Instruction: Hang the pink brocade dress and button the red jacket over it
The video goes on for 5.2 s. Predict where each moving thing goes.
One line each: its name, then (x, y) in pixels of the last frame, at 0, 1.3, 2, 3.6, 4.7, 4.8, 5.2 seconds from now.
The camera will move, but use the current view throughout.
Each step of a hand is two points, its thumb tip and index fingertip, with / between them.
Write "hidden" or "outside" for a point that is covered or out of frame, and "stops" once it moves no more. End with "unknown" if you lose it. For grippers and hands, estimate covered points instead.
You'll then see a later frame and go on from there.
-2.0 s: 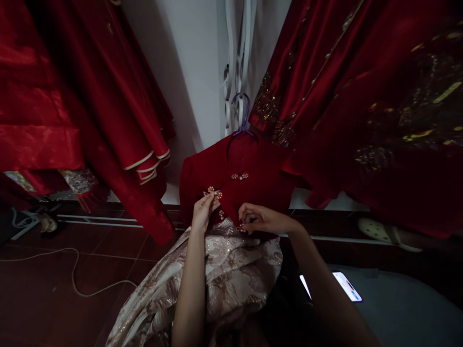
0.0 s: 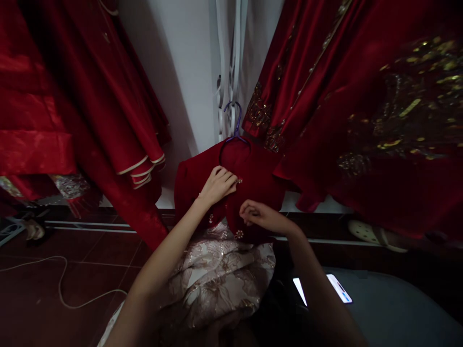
red jacket with jeweled clasps: (233, 190) (233, 159) (184, 208) hidden (192, 216) stops
pink brocade dress: (213, 278) (213, 278) hidden (220, 258) stops
purple hanger: (236, 134) (236, 134) (236, 134) (236, 134) (236, 134) (236, 134) (241, 146)
left hand: (236, 184)/(238, 183) (181, 168)/(181, 156) (187, 193)/(194, 182) (231, 198)/(230, 202) (231, 201)/(232, 202) (236, 200)/(238, 202) (211, 176)/(214, 179)
right hand: (244, 217)/(243, 216) (260, 165)/(276, 158) unknown

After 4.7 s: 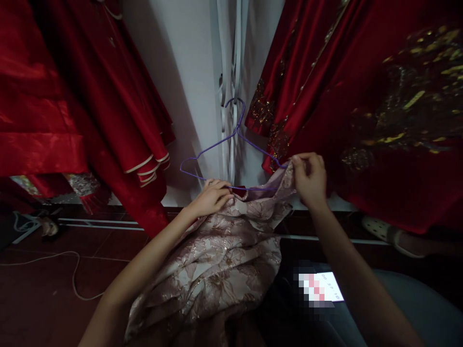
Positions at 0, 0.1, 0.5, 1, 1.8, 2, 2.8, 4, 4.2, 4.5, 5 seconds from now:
red jacket with jeweled clasps: (239, 192) (239, 192) (239, 192) (239, 192) (195, 208) (196, 207) (194, 209) (208, 195) (206, 191) (203, 186) (213, 185)
pink brocade dress: (224, 253) (227, 252) (226, 251) (224, 250) (224, 248) (226, 249) (226, 253) (220, 266) (221, 261) (211, 269) (211, 269)
left hand: (233, 197)/(234, 199) (238, 196)/(240, 198) (214, 174)/(217, 177) (183, 176)/(186, 179) (198, 199)/(196, 191) (199, 209)/(197, 202) (198, 208)/(194, 207) (226, 139)/(225, 142) (225, 144)/(220, 149) (215, 151)/(208, 160) (213, 157)/(210, 158)
right hand: (297, 160)/(293, 160) (288, 154)/(284, 155) (285, 149)/(284, 150) (285, 148)/(285, 150) (275, 152)/(279, 156) (274, 151)/(278, 156) (274, 151)/(277, 156) (271, 159)/(275, 163) (265, 153)/(270, 164) unknown

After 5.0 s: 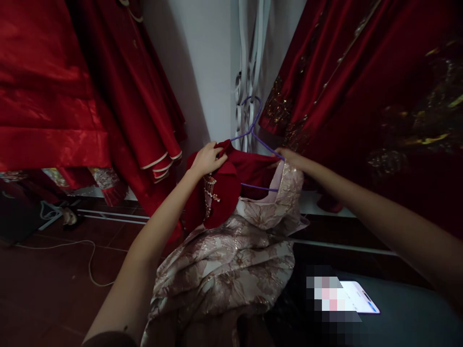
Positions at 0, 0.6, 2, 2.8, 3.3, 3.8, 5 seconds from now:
red jacket with jeweled clasps: (226, 183) (240, 178) (249, 180) (250, 178) (250, 174) (251, 172) (254, 178)
left hand: (227, 155)/(224, 157) (233, 160)/(227, 158) (244, 188)/(244, 185) (254, 189)/(250, 188) (254, 189)/(251, 189) (254, 188)/(254, 184) (240, 192)/(246, 187)
right hand: (277, 144)/(275, 148) (280, 162)/(291, 163) (252, 189)/(254, 183) (258, 186)/(256, 179) (257, 186)/(256, 176) (256, 184)/(257, 177) (284, 199)/(283, 189)

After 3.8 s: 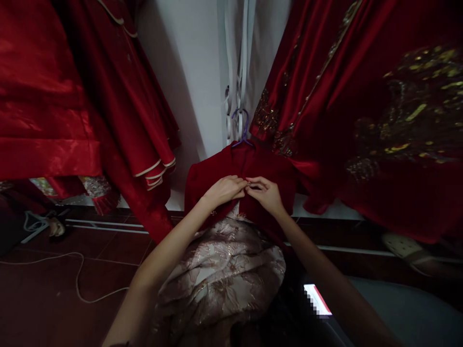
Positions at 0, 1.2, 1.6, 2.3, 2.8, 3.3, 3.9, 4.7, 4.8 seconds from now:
red jacket with jeweled clasps: (241, 178) (244, 184) (242, 188) stops
left hand: (245, 193)/(245, 190) (232, 198)/(238, 193) (214, 200)/(217, 199) (217, 201)/(215, 194) (217, 201)/(216, 197) (215, 209)/(218, 204) (217, 224)/(213, 205) (230, 225)/(227, 220) (231, 225)/(226, 220)
right hand: (246, 190)/(248, 182) (273, 203)/(272, 194) (243, 217)/(238, 211) (222, 196)/(216, 192) (223, 197)/(217, 194) (241, 205)/(236, 203) (239, 227)/(239, 221) (244, 211)/(245, 207) (245, 210)/(246, 208)

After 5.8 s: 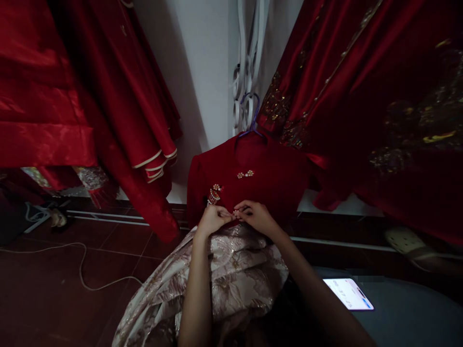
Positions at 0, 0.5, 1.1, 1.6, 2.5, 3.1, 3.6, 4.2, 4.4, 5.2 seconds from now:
left hand: (235, 220)/(233, 219) (229, 219)/(230, 220) (229, 223)/(225, 213) (232, 223)/(225, 217) (235, 219)/(227, 216) (232, 208)/(228, 203) (222, 193)/(224, 189) (223, 193)/(225, 195) (232, 189)/(231, 191) (247, 177)/(253, 175)
right hand: (237, 215)/(235, 211) (234, 214)/(233, 211) (241, 215)/(237, 207) (244, 211)/(241, 209) (235, 219)/(237, 215) (241, 222)/(239, 220) (244, 224)/(241, 222) (247, 224)/(243, 222) (256, 227)/(251, 226) (254, 175)/(254, 165)

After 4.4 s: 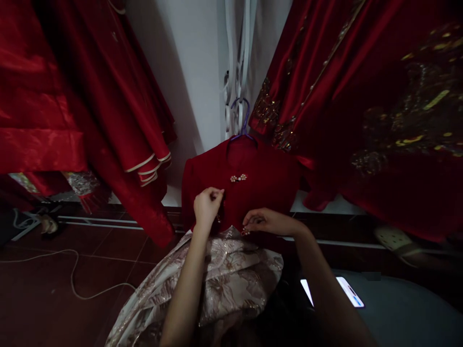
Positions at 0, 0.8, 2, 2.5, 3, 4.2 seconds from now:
red jacket with jeweled clasps: (239, 185) (240, 190) (196, 207) stops
pink brocade dress: (219, 278) (219, 278) (225, 252) (226, 250) (226, 258) (225, 260)
left hand: (224, 192)/(223, 194) (239, 179)/(245, 178) (192, 162)/(196, 162) (197, 160)/(198, 162) (236, 198)/(233, 197) (245, 212)/(241, 211)
right hand: (247, 230)/(243, 228) (244, 178)/(244, 168) (287, 158)/(287, 163) (297, 155)/(297, 156) (290, 190)/(290, 192) (301, 168)/(299, 168)

